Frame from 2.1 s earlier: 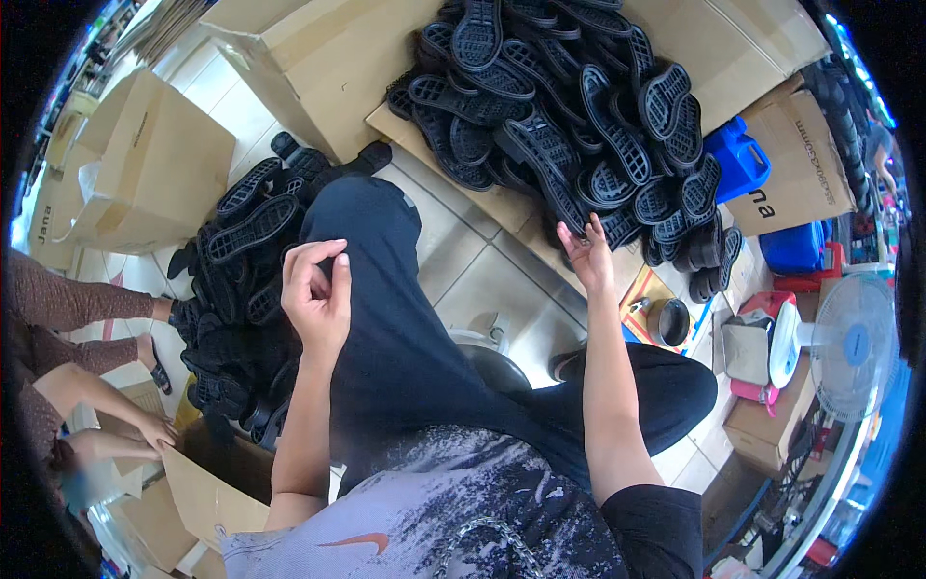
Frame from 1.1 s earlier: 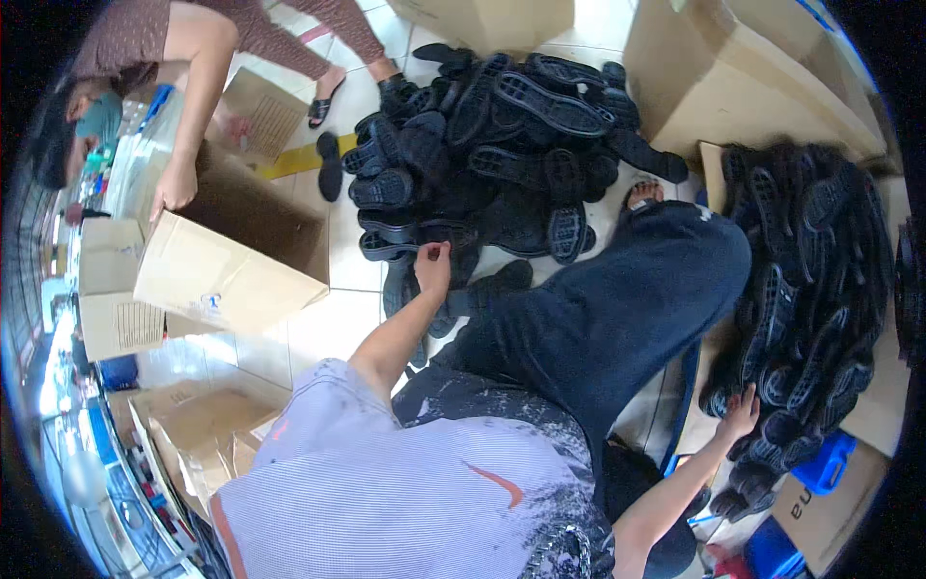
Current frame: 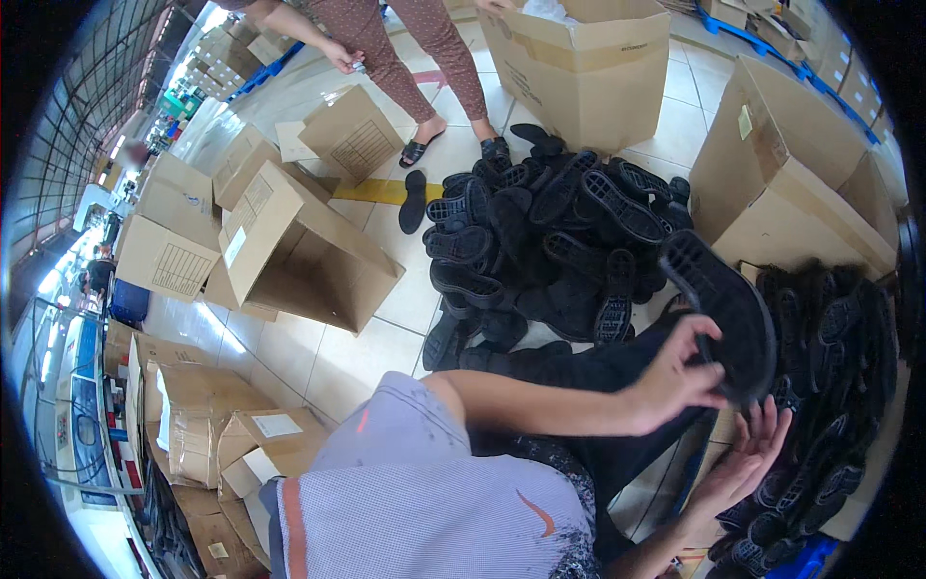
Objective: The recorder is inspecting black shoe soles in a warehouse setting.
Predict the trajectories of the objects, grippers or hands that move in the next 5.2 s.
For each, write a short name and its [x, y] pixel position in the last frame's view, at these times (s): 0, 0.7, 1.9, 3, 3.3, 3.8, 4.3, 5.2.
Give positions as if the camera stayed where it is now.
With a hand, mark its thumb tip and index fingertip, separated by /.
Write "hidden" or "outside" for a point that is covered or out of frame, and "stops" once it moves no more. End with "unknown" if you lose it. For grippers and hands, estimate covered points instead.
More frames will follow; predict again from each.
black shoe sole: [721, 314] [758, 496] [752, 392] [799, 415] stops
black shoe sole: hidden hidden hidden hidden hidden [489, 236] [574, 191] [730, 415]
left hand: [719, 370]/[715, 334] [678, 453]/[698, 454] [725, 302]/[731, 334] [708, 344]/[715, 342] [634, 272]/[636, 270] [492, 250]/[470, 237] [586, 202]/[570, 191] [662, 417]/[706, 377]
right hand: [765, 451]/[782, 412] [794, 491]/[801, 463] [744, 444]/[732, 436] [785, 459]/[784, 461] [769, 486]/[777, 487] [754, 488]/[757, 485] [759, 433]/[766, 423] [794, 454]/[802, 432]

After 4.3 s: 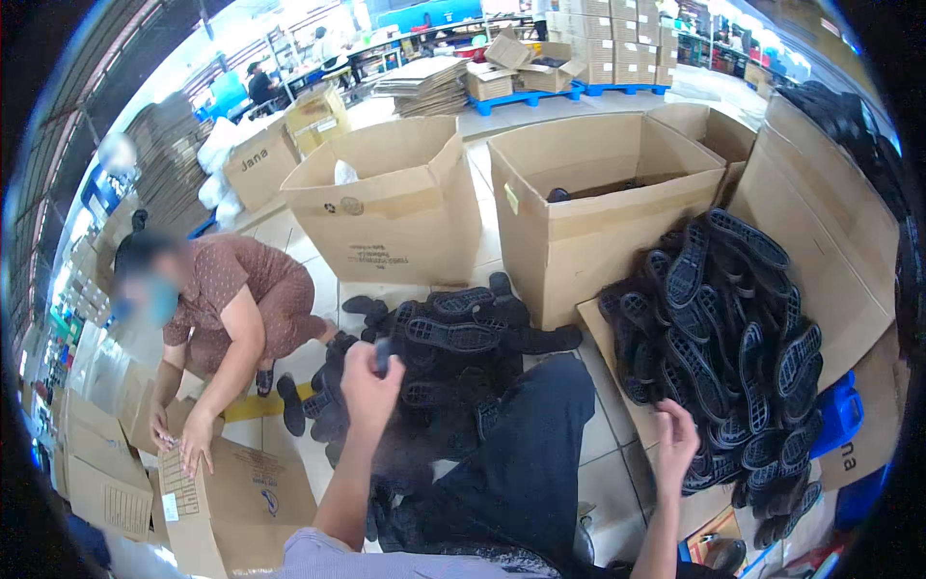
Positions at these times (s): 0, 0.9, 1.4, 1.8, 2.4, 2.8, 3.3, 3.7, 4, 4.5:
black shoe sole: [382, 358] [585, 449] [655, 484] [636, 483] [591, 398] [676, 384] [718, 349] [713, 356] stops
left hand: [392, 363]/[376, 362] [534, 483]/[553, 432] [570, 559]/[617, 507] [575, 547]/[625, 499] [514, 358]/[549, 363] [552, 402]/[557, 387] [546, 402]/[553, 398] [447, 397]/[452, 396] [376, 433]/[361, 450] [370, 433]/[348, 442]
right hand: [665, 419]/[667, 407] [699, 413]/[699, 388] [712, 421]/[708, 398] [673, 419]/[664, 406] [664, 420]/[645, 430] [719, 431]/[720, 416] [727, 392]/[736, 406] [743, 434]/[741, 426] [744, 437]/[742, 433] [727, 440]/[730, 434]

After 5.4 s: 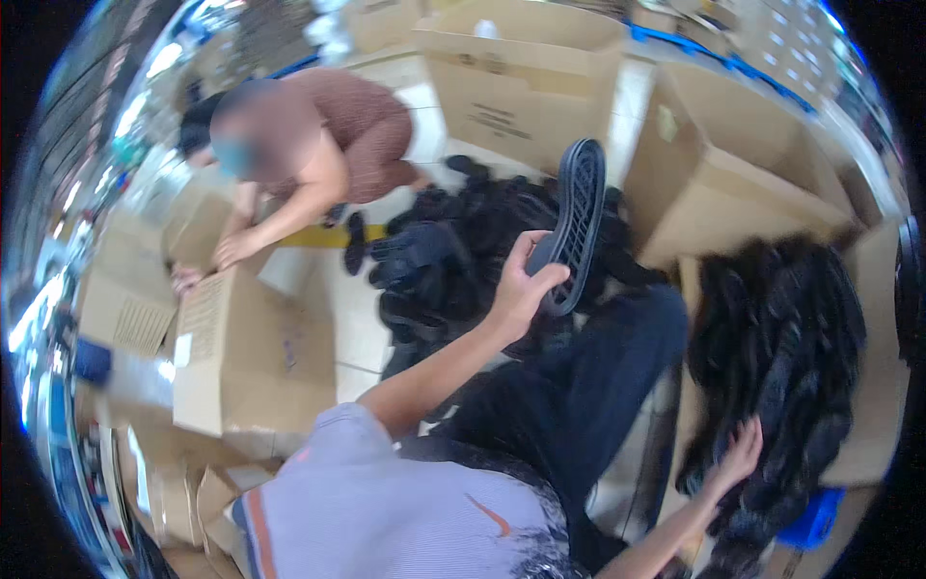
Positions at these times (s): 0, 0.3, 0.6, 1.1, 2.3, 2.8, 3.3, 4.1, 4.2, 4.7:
black shoe sole: [573, 224] [682, 396] [663, 427] [655, 342] [795, 396] stops
black shoe sole: hidden hidden hidden hidden hidden hidden [452, 359] [634, 272] [648, 306] [669, 315]
left hand: [567, 269]/[558, 241] [620, 440]/[653, 402] [629, 484]/[672, 440] [681, 310]/[692, 319] [634, 315]/[642, 295] [500, 340]/[493, 312] [447, 334]/[445, 314] [581, 335]/[641, 298] [585, 354]/[633, 344] [607, 382]/[632, 370]
right hand: [753, 426]/[756, 417] [773, 438]/[774, 401] [761, 433]/[756, 408] [710, 406]/[690, 395] [761, 398]/[761, 401] [744, 430]/[740, 424] [736, 421]/[732, 416] [738, 412]/[734, 401] [734, 407]/[727, 397] [761, 290]/[735, 273]

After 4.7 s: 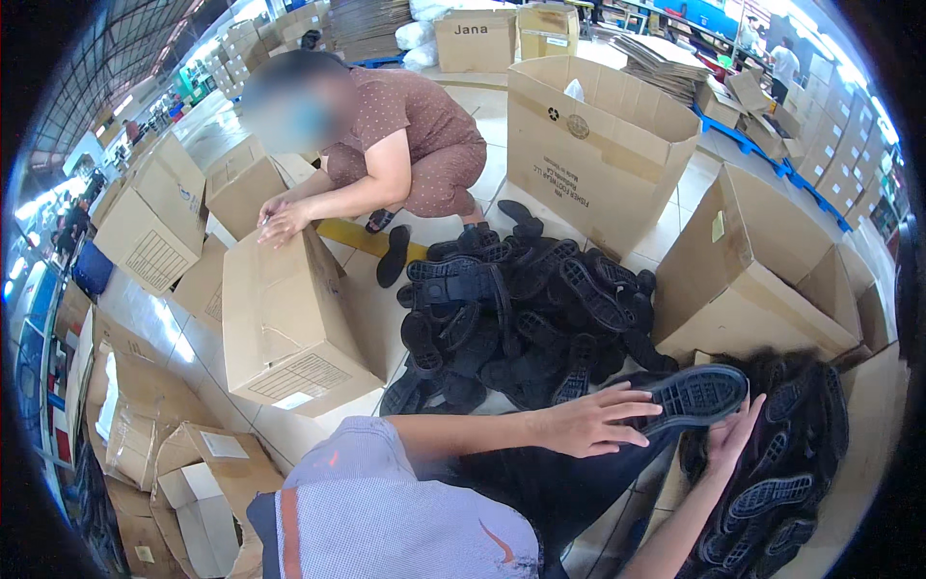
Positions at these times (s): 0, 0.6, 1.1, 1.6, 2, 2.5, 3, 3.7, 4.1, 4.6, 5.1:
black shoe sole: [677, 402] [669, 481] [648, 524] [667, 430] [680, 450] [794, 426] [792, 420] [789, 412] stops
black shoe sole: hidden hidden hidden hidden hidden hidden hidden [492, 288] [554, 277] [617, 347] [656, 425]
left hand: [616, 452]/[642, 445] [608, 474]/[656, 469] [606, 546]/[630, 556] [699, 423]/[693, 396] [683, 409]/[693, 389] [679, 406]/[687, 402] [566, 381]/[560, 376] [511, 301]/[495, 298] [572, 240]/[561, 238] [670, 341]/[657, 324] [638, 469]/[655, 451]
right hand: [764, 396]/[745, 376] [737, 490]/[734, 474] [716, 508]/[715, 490] [675, 491]/[654, 491] [695, 513]/[690, 500] [794, 485]/[788, 483] [702, 505]/[701, 502] [669, 526]/[666, 523] [691, 502]/[690, 496] [698, 502]/[699, 494] [716, 459]/[706, 442]

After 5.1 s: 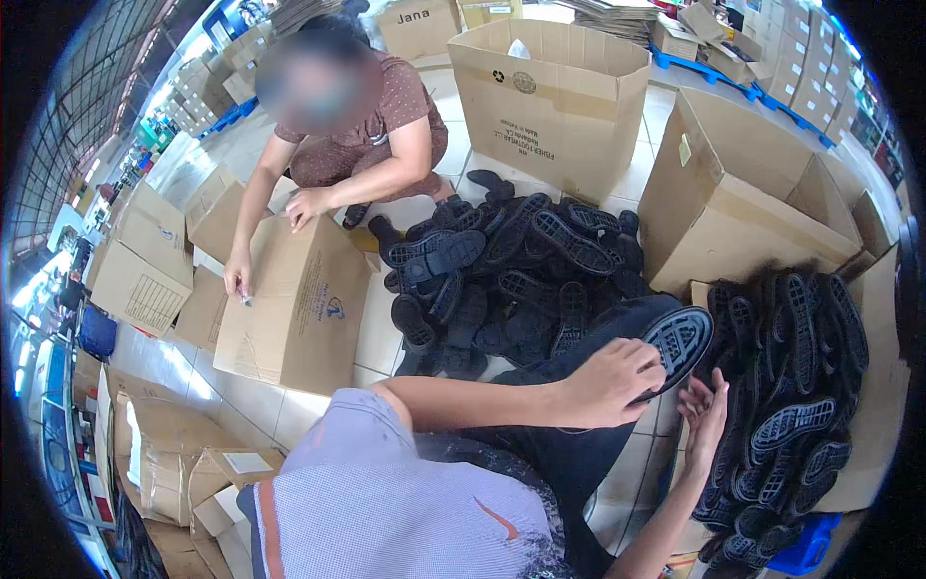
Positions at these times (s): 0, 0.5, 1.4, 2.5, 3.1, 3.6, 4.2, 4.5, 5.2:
black shoe sole: [654, 359] [648, 393] [637, 450] [680, 379] [816, 380] stops
black shoe sole: hidden hidden hidden hidden hidden hidden [433, 307] [443, 290] [610, 389]
left hand: [639, 407]/[652, 385] [589, 438]/[620, 392] [582, 496]/[657, 459] [663, 358]/[660, 343] [640, 360]/[644, 357] [508, 337]/[497, 328] [449, 317]/[441, 299] [464, 298]/[455, 280] [585, 394]/[611, 341]
right hand: [727, 387]/[714, 371] [729, 356]/[707, 351] [728, 416]/[711, 401] [733, 437]/[733, 419] [845, 428]/[839, 457] [783, 436]/[792, 428] [737, 450]/[738, 445] [737, 446]/[738, 440] [707, 411]/[694, 394]

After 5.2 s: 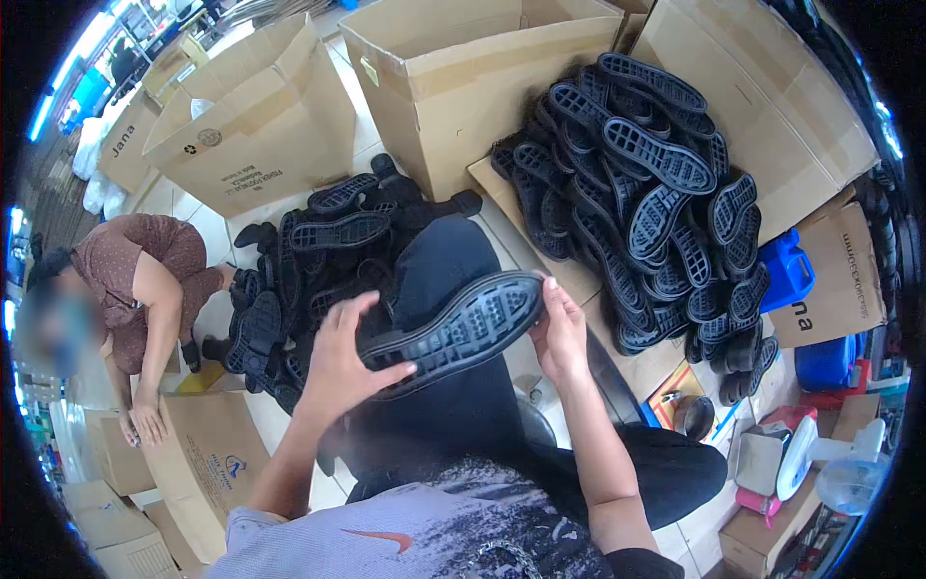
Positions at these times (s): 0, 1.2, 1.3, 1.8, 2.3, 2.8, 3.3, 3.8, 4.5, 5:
black shoe sole: [450, 333] [460, 270] [469, 268] [673, 86] [628, 94] [585, 106] [585, 106] [585, 106] [585, 106] hidden
black shoe sole: hidden hidden hidden hidden hidden [306, 407] [321, 300] [541, 347] [486, 322] [482, 311]
left hand: [412, 374]/[391, 313] [385, 241]/[402, 233] [393, 241]/[408, 232] [446, 283]/[444, 270] [343, 385]/[330, 388] [328, 405]/[336, 414] [331, 319]/[331, 316] [498, 424]/[503, 384] [425, 268]/[454, 286] [384, 257]/[437, 276]
right hand: [552, 281]/[528, 274] [550, 293]/[531, 293] [554, 291]/[535, 286] [712, 149]/[690, 145] [649, 217]/[634, 210] [645, 257]/[635, 250] [612, 267]/[601, 259] [628, 265]/[592, 242] [564, 287]/[545, 303] [593, 271]/[555, 290]

